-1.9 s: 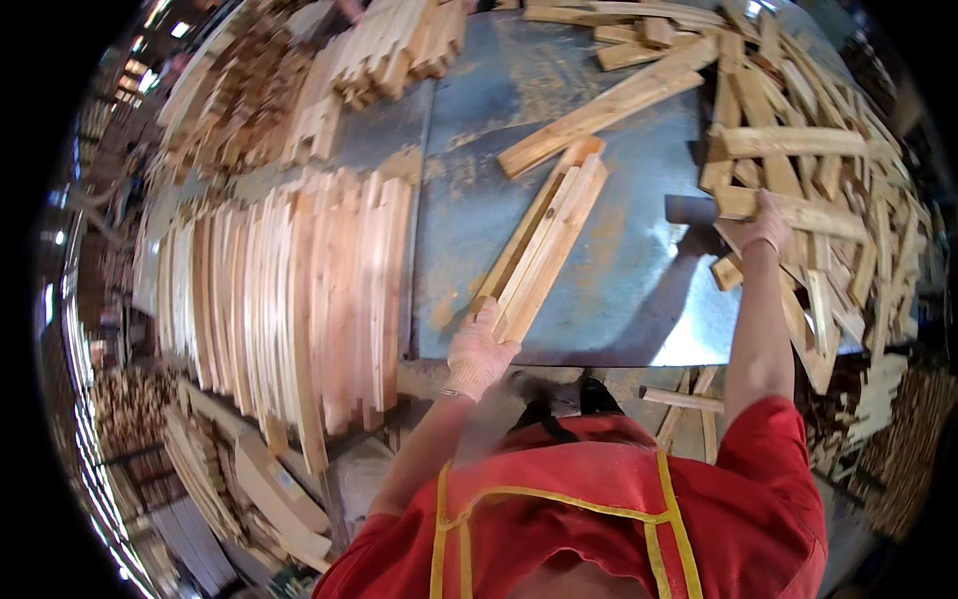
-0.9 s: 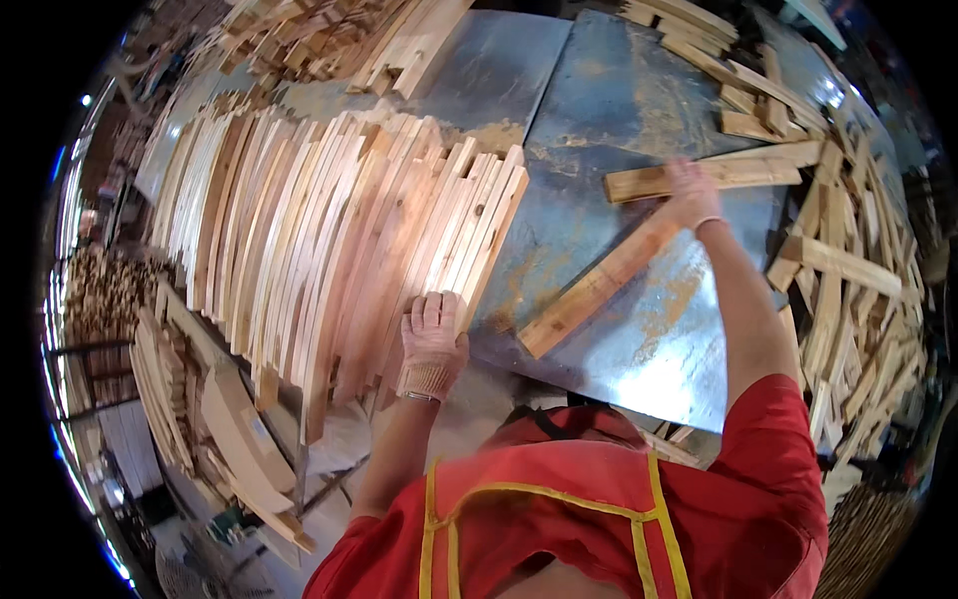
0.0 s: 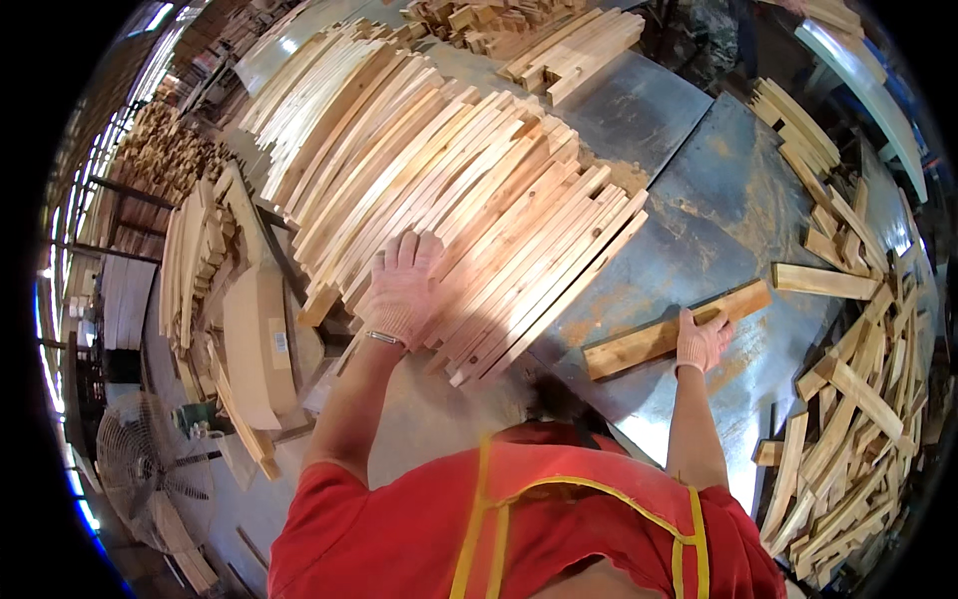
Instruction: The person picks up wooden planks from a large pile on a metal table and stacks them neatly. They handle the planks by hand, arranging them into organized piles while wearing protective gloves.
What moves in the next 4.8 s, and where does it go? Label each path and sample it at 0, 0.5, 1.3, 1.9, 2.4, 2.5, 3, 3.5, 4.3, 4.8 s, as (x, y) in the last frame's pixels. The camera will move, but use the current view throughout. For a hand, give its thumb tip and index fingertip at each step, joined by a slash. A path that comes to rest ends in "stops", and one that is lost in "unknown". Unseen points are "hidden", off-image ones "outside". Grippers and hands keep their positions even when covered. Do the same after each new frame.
golden brown plank: (677, 329) (584, 283) hidden hidden hidden hidden hidden hidden hidden hidden
pinkish wooden plank: (784, 472) (784, 472) (735, 428) (613, 296) (599, 277) (599, 277) hidden hidden hidden hidden
long tan plank: (865, 397) (865, 397) (865, 397) (865, 397) (769, 317) (768, 315) (734, 344) (621, 311) hidden hidden
yellowish wooden plank: hidden hidden (850, 477) (850, 477) (753, 465) (756, 445) (722, 409) (638, 332) hidden hidden
orange-tan plank: hidden (847, 361) (847, 361) (751, 401) (770, 335) stops
knotty tan plank: hidden hidden hidden (860, 471) (860, 471) (860, 471) (860, 471) (860, 471) (786, 452) (763, 405)
tan wooden plank: hidden hidden hidden hidden hidden hidden (874, 471) (874, 471) (763, 449) (716, 396)
left hand: (437, 279)/(429, 235) (497, 313)/(502, 270) (704, 441)/(708, 422) (578, 318)/(582, 283) (684, 331)/(702, 286) (691, 303)/(706, 258) (701, 406)/(695, 391) (579, 377)/(569, 327) (712, 462)/(750, 422) (680, 380)/(677, 351)
right hand: (685, 314)/(727, 316) (559, 312)/(576, 292) (817, 428)/(840, 422) (736, 426)/(770, 413) (747, 464)/(754, 459) (745, 445)/(753, 441) (727, 390)/(737, 376) (601, 357)/(603, 343) (781, 467)/(784, 463) (706, 431)/(744, 408)

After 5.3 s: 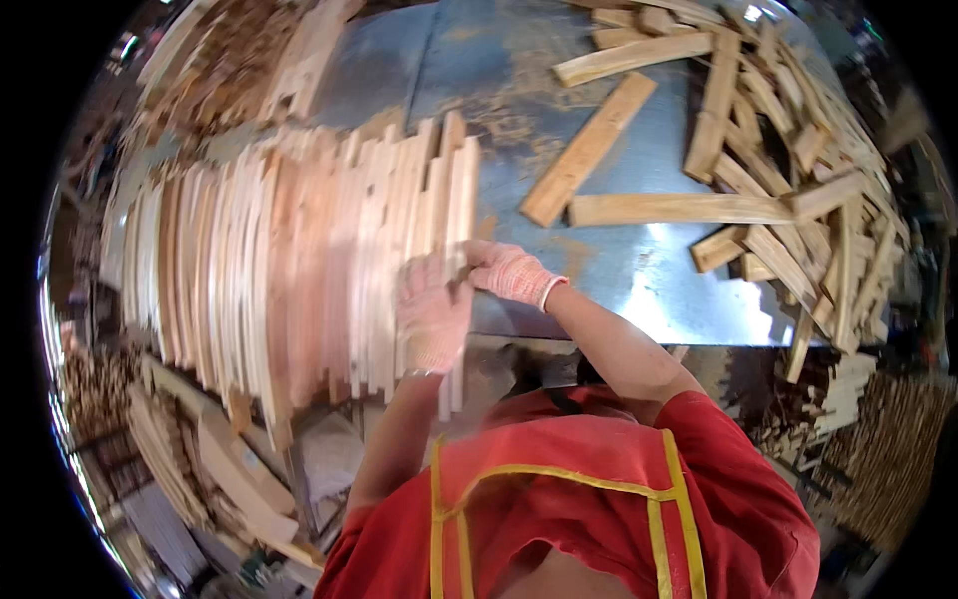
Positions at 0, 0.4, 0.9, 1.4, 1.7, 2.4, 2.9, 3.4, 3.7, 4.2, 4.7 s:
orange-tan plank: (590, 147) (590, 147) (592, 125) (524, 236) (470, 229) hidden hidden hidden hidden hidden hidden
long light wooden plank: (461, 262) (463, 230) hidden hidden hidden hidden hidden hidden hidden hidden hidden
long yellowish plank: (681, 210) (676, 212) (464, 247) (464, 247) hidden hidden hidden hidden hidden hidden hidden
long pale plank: (826, 195) (782, 214) (785, 243) (558, 251) (501, 248) hidden hidden hidden hidden hidden hidden
light tan plank: hidden (826, 214) (826, 214) (826, 214) (826, 214) (827, 235) (774, 248) (593, 301) hidden hidden hidden
long golden plank: hidden (848, 264) (848, 264) (848, 264) (848, 264) (838, 260) (709, 278) (521, 266) (533, 236) hidden hidden
pinkish tan plank: hidden hidden hidden hidden hidden (776, 229) (776, 229) (776, 229) (776, 229) (680, 177) (525, 261)
broad tan plank: hidden hidden hidden hidden hidden hidden hidden hidden (799, 299) (744, 252) (658, 278)
left hand: (463, 284)/(431, 253) (573, 253)/(567, 202) (538, 199)/(525, 155) (533, 346)/(500, 305) (484, 342)/(454, 299) (667, 295)/(673, 242) (598, 327)/(586, 282) (519, 318)/(487, 288) (574, 327)/(559, 283) (699, 231)/(667, 204) (611, 342)/(602, 285)
right hand: (465, 278)/(468, 261) (791, 208)/(819, 219) (766, 240)/(773, 226) (540, 282)/(549, 267) (574, 257)/(555, 215) (836, 246)/(840, 259) (695, 290)/(687, 269) (539, 320)/(524, 285) (776, 291)/(782, 257) (829, 285)/(854, 293) (815, 321)/(830, 317)

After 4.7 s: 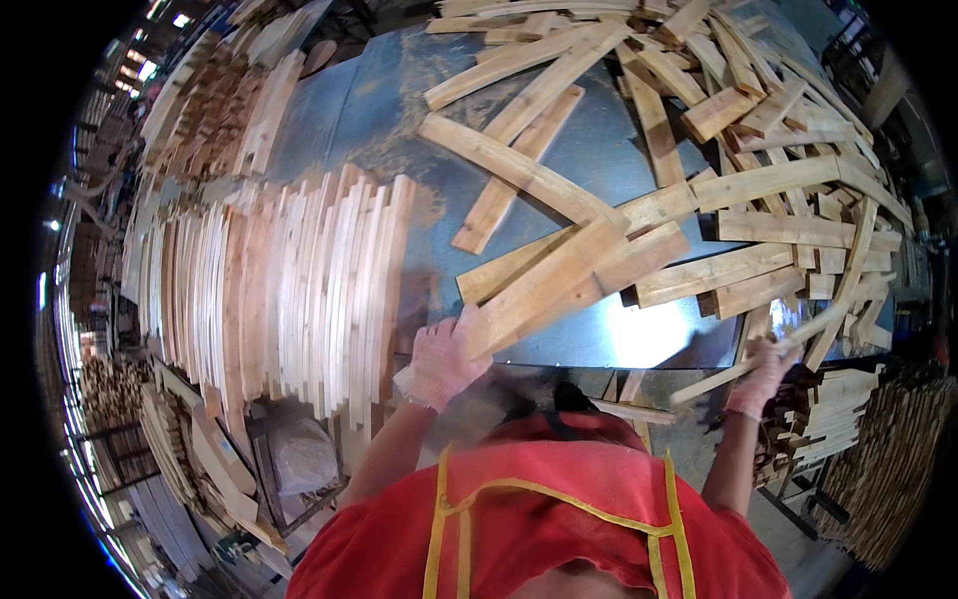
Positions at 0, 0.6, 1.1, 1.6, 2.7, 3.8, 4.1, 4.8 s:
long knotty plank: (516, 168) (516, 168) (516, 168) (518, 203) (430, 256) hidden hidden hidden
broad tan plank: (531, 297) (417, 291) (411, 265) hidden hidden hidden hidden hidden
slim pale plank: (778, 347) (432, 295) (426, 269) hidden hidden hidden hidden hidden
yellowish wooden plank: (576, 240) (576, 240) (615, 304) (673, 228) (447, 269) hidden hidden hidden
pair of tan planks: (551, 85) (551, 85) (551, 85) (551, 85) (551, 85) (541, 242) (462, 278) hidden
light yellow plank: (763, 183) (763, 183) (763, 183) (763, 183) (763, 183) (644, 267) (488, 271) (474, 284)
pale wooden plank: hidden hidden hidden hidden (766, 170) (742, 200) (742, 200) (702, 199)
tan wooden plank: hidden hidden hidden hidden hidden hidden (780, 243) (739, 217)
left hand: (484, 361)/(468, 305) (440, 327)/(397, 291) (432, 299)/(404, 271) (539, 202)/(496, 164) (469, 292)/(456, 251) (513, 357)/(488, 326) (491, 384)/(452, 348) (627, 257)/(627, 209)
right hand: (761, 341)/(791, 336) (461, 343)/(456, 317) (615, 297)/(589, 243) (671, 192)/(667, 185) (707, 188)/(744, 175) (650, 262)/(651, 235) (491, 296)/(492, 270) (743, 222)/(735, 187)

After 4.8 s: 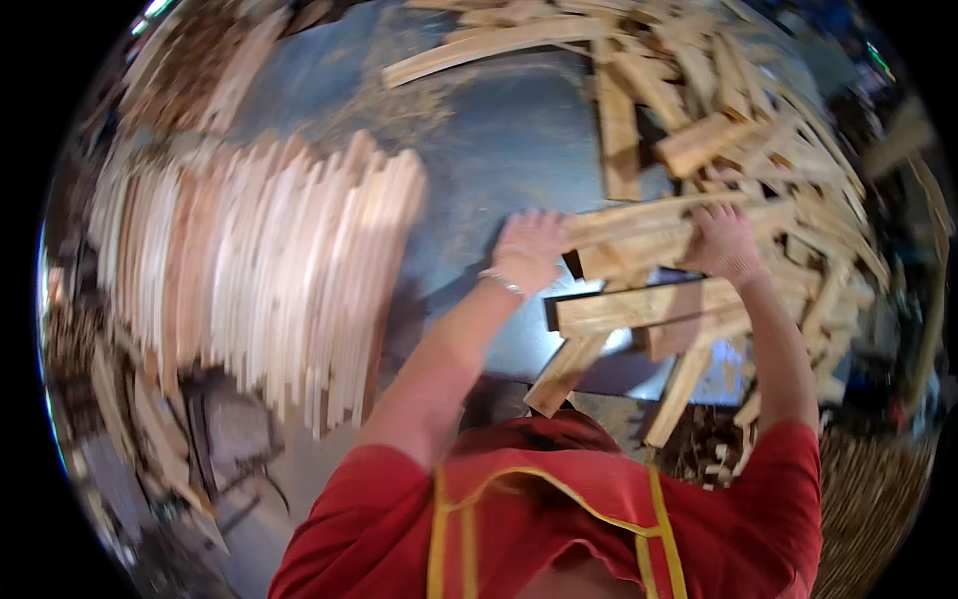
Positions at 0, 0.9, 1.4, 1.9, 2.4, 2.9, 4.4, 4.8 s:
pale wooden plank: (651, 219) (419, 308) (425, 306) hidden hidden hidden hidden hidden
tan wooden plank: (689, 244) (541, 186) (589, 220) hidden hidden hidden hidden hidden
slim yellowish plank: hidden hidden (377, 300) (349, 274) (198, 243) (151, 290) hidden hidden
large bundle of pale planks: hidden (382, 270) (382, 270) (382, 270) (382, 270) (404, 281) (325, 177) (333, 267)
left hand: (557, 269)/(566, 217) (404, 420)/(415, 398) (355, 435)/(368, 434) (322, 350)/(342, 343) (179, 310)/(169, 285) (154, 324)/(128, 319) (219, 249)/(209, 192) (257, 278)/(259, 240)
right hand: (695, 249)/(693, 211) (586, 235)/(592, 194) (470, 261)/(472, 268) (507, 191)/(521, 182) (401, 283)/(443, 239) (404, 280)/(446, 243) (425, 165)/(461, 140) (409, 262)/(431, 223)

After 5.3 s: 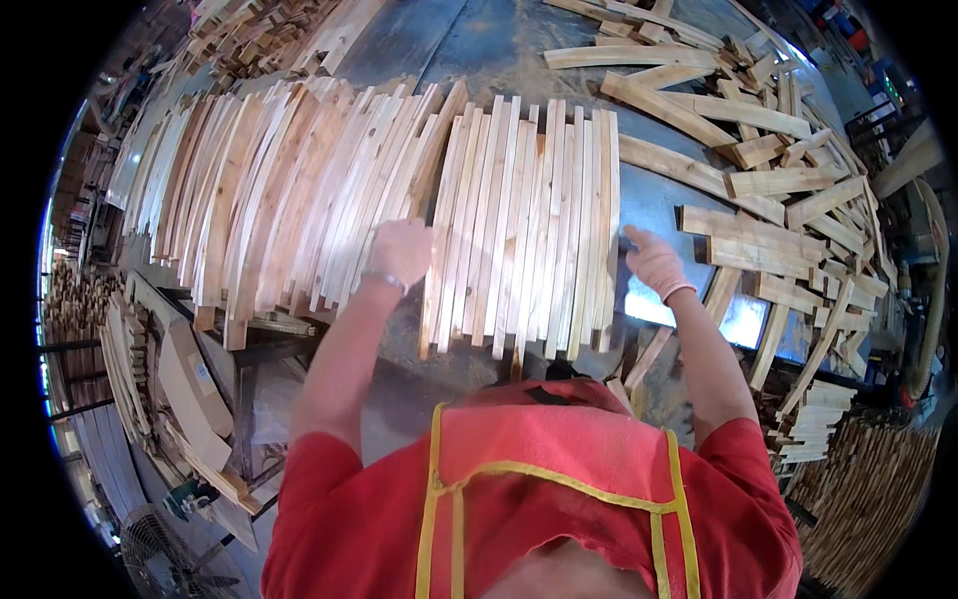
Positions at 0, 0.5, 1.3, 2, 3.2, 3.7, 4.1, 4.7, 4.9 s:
large bundle of pale planks: (524, 225) (526, 227) (528, 230) (522, 223) (419, 22) (408, 19) stops
golden brown plank: hidden hidden hidden hidden (624, 55) (630, 84) (582, 70) (427, 185) (402, 152)
small bunch of knotty planks: hidden hidden hidden hidden hidden (435, 137) (428, 168) (417, 174) (415, 158)
left hand: (423, 246)/(424, 238) (542, 286)/(520, 253) (274, 189)/(270, 177) (441, 308)/(417, 278) (376, 40)/(369, 50) (425, 164)/(406, 130) (418, 244)/(393, 211) (410, 242)/(389, 199) (393, 247)/(371, 201)
right hand: (628, 248)/(621, 227) (557, 167)/(538, 143) (599, 259)/(618, 247) (578, 259)/(599, 257) (460, 10)/(460, 19) (641, 108)/(645, 83) (618, 101)/(613, 84) (448, 183)/(456, 186) (428, 169)/(437, 179)

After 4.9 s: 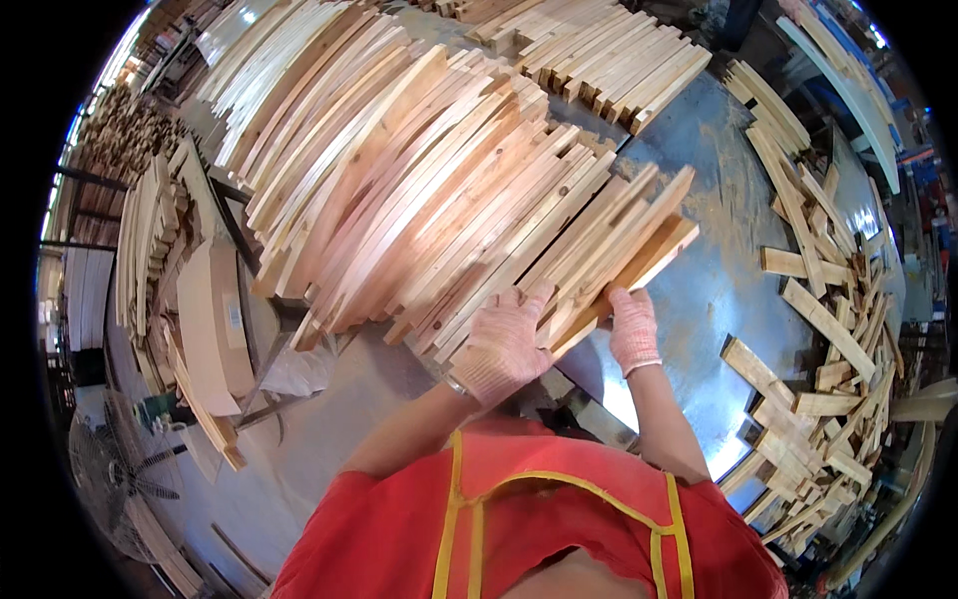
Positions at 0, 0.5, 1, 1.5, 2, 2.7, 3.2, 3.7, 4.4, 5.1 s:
golden brown plank: (621, 285) (560, 250) hidden hidden hidden hidden hidden hidden hidden hidden
small bunch of knotty planks: (599, 258) (523, 225) hidden hidden hidden hidden hidden hidden hidden hidden
pair of light planks: hidden hidden (764, 389) (773, 405) (733, 431) (607, 277) hidden hidden hidden hidden
orange-tan plank: hidden hidden hidden hidden (809, 441) (809, 441) (805, 440) (782, 418) (662, 333) hidden
thick tan plank: hidden hidden hidden hidden hidden (851, 479) (846, 479) (842, 457) (742, 396) (586, 252)
left hand: (545, 350)/(539, 283) (456, 288)/(449, 245) (633, 352)/(666, 314) (727, 391)/(747, 360) (655, 448)/(660, 429) (523, 358)/(527, 298) (715, 402)/(744, 371) (735, 405)/(748, 384) (683, 455)/(684, 436) (550, 307)/(535, 282)
right hand: (608, 280)/(604, 287) (497, 263)/(496, 243) (769, 462)/(774, 467) (780, 477)/(774, 476) (713, 441)/(712, 435) (573, 314)/(568, 312) (830, 475)/(824, 467) (841, 453)/(838, 441) (698, 410)/(687, 392) (801, 486)/(800, 475)

